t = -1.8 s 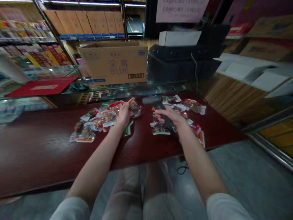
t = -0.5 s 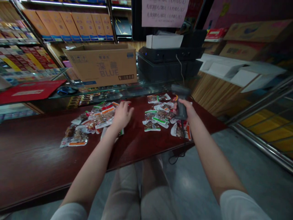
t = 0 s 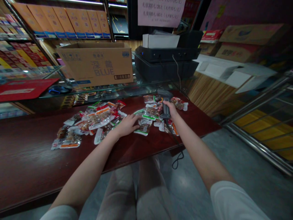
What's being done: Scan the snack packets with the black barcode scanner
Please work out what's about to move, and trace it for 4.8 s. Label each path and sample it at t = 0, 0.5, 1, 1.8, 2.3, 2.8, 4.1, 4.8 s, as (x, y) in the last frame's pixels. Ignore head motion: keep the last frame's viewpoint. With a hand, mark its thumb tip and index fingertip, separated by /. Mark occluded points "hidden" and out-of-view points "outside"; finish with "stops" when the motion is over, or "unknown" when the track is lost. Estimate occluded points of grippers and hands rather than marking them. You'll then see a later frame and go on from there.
black barcode scanner: (166, 101) (157, 102) (155, 102) (151, 106) (150, 107) (150, 105) (157, 102) (150, 105)
green-edged snack packet: (140, 114) (133, 111) (118, 97) (123, 96) (128, 97) (136, 100) hidden hidden
green-edged snack packet: hidden hidden (134, 103) (134, 103) hidden hidden (138, 104) (123, 105)
left hand: (139, 126)/(141, 118) (135, 122)/(135, 115) (118, 101)/(119, 105) (118, 108)/(121, 108) (119, 110)/(122, 111) (120, 112)/(124, 113) (139, 107)/(133, 102) (124, 110)/(113, 97)
right hand: (163, 101)/(162, 103) (154, 102)/(154, 104) (153, 105)/(154, 107) (150, 110)/(149, 111) (149, 112)/(145, 111) (148, 112)/(145, 110) (154, 104)/(154, 104) (149, 111)/(147, 110)

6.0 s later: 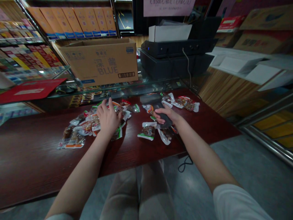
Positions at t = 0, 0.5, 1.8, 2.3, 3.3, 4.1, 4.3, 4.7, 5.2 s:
black barcode scanner: (158, 106) (165, 104) (160, 105) (175, 101) (162, 105) (168, 100) (174, 99) (170, 102) (172, 100)
green-edged snack packet: (147, 131) (147, 130) (125, 110) hidden hidden hidden hidden hidden hidden
orange-edged snack packet: hidden (153, 109) (153, 109) (153, 109) (129, 106) (123, 107) (122, 110) hidden hidden
clear packet of amber snack: hidden hidden hidden hidden hidden hidden hidden (152, 107) (144, 110)
left hand: (123, 111)/(114, 100) (147, 132)/(144, 126) (125, 111)/(121, 107) (144, 113)/(143, 107) (127, 104)/(123, 106) (121, 104)/(121, 105) (116, 105)/(112, 94) (148, 109)/(147, 101) (146, 107)/(144, 103)
right hand: (155, 112)/(156, 112) (160, 105)/(161, 105) (159, 111)/(158, 110) (170, 100)/(172, 101) (158, 112)/(158, 109) (163, 105)/(165, 105) (170, 102)/(170, 102) (166, 105)/(166, 105) (168, 103)/(167, 102)

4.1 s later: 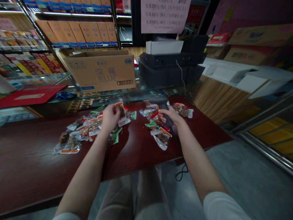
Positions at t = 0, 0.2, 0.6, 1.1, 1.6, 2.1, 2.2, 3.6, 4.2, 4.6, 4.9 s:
black barcode scanner: (163, 106) (169, 105) (166, 109) (167, 106) (166, 104) (156, 112) (155, 112) (156, 112) (156, 111) stops
clear packet of amber snack: hidden hidden (149, 113) (140, 115) (133, 111) (128, 108) (128, 109) (127, 116) (123, 114) hidden hidden
pile of snack packets: (88, 129) (88, 129) (88, 129) (88, 129) (88, 129) (88, 129) (88, 129) (88, 129) (90, 127) (86, 129) (76, 133)
left hand: (118, 109)/(119, 110) (114, 111)/(110, 100) (145, 115)/(144, 107) (143, 113)/(141, 109) (124, 116)/(125, 117) (118, 118)/(120, 121) (117, 117)/(118, 120) (120, 114)/(119, 108) (138, 124)/(135, 115) (130, 127)/(127, 117) (122, 129)/(120, 119)
right hand: (158, 111)/(161, 111) (165, 108)/(165, 108) (161, 111)/(161, 111) (163, 109)/(163, 108) (162, 109)/(160, 107) (155, 120)/(151, 117) (154, 120)/(151, 117) (153, 120)/(153, 118) (154, 118)/(153, 116) stops

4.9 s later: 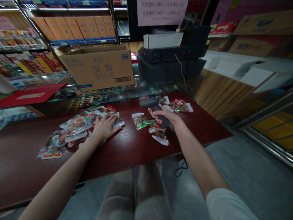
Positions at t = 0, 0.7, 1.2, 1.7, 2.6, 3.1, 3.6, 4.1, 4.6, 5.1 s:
black barcode scanner: (155, 107) (159, 105) (155, 108) (151, 109) (164, 102) (163, 103) (164, 103) (165, 102) (160, 103) (149, 126)
green-edged snack packet: (139, 121) (141, 120) (129, 108) (127, 107) (119, 113) (109, 115) (107, 115) (106, 116) (106, 116) hidden
orange-edged snack packet: (144, 98) (144, 98) (144, 98) (144, 98) (144, 98) (144, 98) (144, 98) (146, 100) (131, 104) (122, 114)
pile of snack packets: (76, 130) (77, 131) (77, 131) (77, 131) (76, 131) (69, 133) stops
left hand: (121, 126)/(119, 116) (138, 120)/(136, 112) (127, 107)/(122, 107) (126, 106)/(121, 107) (128, 117)/(125, 111) (119, 120)/(116, 114) (124, 117)/(121, 111) (149, 103)/(140, 101) (138, 113)/(135, 107) (129, 121)/(131, 115)
right hand: (153, 114)/(152, 112) (156, 111)/(156, 110) (153, 113)/(153, 112) (149, 117)/(149, 115) (159, 105)/(160, 104) (158, 106)/(159, 104) (159, 105)/(157, 104) (160, 104)/(160, 103) (157, 107)/(156, 107) (141, 133)/(142, 129)

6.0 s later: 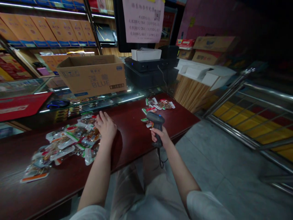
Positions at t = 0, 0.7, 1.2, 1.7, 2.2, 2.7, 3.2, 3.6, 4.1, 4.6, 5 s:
black barcode scanner: (157, 124) (163, 118) (159, 117) (147, 120) (147, 121) (151, 119) (158, 115) (160, 115) (154, 117) (149, 121) (150, 121)
orange-edged snack packet: (120, 117) (112, 122) (112, 122) (112, 122) (112, 122) hidden hidden hidden hidden hidden hidden
green-edged snack packet: hidden (146, 119) (135, 116) (130, 117) (130, 118) (121, 118) (109, 121) stops
orange-edged snack packet: (155, 129) (155, 129) (155, 129) (155, 129) (155, 129) (155, 129) (155, 129) (148, 123) (131, 115) stops
left hand: (115, 124)/(108, 113) (145, 121)/(142, 114) (130, 111)/(131, 113) (126, 111)/(124, 109) (126, 112)/(124, 110) (116, 113)/(113, 112) (123, 123)/(119, 120) (148, 126)/(144, 120) (134, 119)/(132, 113) stops
right hand: (152, 129)/(154, 128) (159, 121)/(160, 122) (154, 120)/(153, 119) (144, 124)/(142, 122) (144, 124)/(144, 124) (148, 122)/(146, 120) (156, 117)/(154, 117) (159, 115)/(156, 116) (152, 118)/(149, 118) (146, 125)/(144, 123) (146, 125)/(146, 124)

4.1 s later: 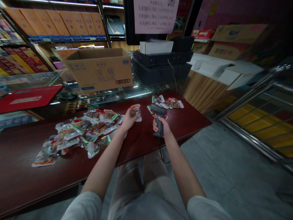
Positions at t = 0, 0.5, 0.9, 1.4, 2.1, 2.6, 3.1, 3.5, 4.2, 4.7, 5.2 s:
black barcode scanner: (159, 116) (153, 120) (154, 120) (155, 119) (173, 110) stops
orange-edged snack packet: (135, 112) (133, 114) (134, 114) (127, 117) (116, 120) (116, 120) (116, 120) (116, 120) (116, 120) (116, 120) hidden
red snack packet: (154, 109) (154, 109) (154, 109) (154, 109) (157, 108) (160, 108) (152, 108) (152, 101) (154, 102) (153, 102) (132, 118)
left hand: (138, 116)/(136, 110) (136, 117)/(135, 112) (137, 117)/(136, 112) (124, 116)/(120, 106) (151, 112)/(149, 106) (150, 106)/(150, 105) (145, 104)/(145, 102) (154, 107)/(143, 96) (155, 107)/(148, 98) (153, 106)/(146, 97) (130, 113)/(127, 106)
right hand: (157, 117)/(154, 117) (149, 124)/(148, 122) (150, 124)/(150, 122) (151, 123)/(150, 121) (171, 112)/(168, 111) stops

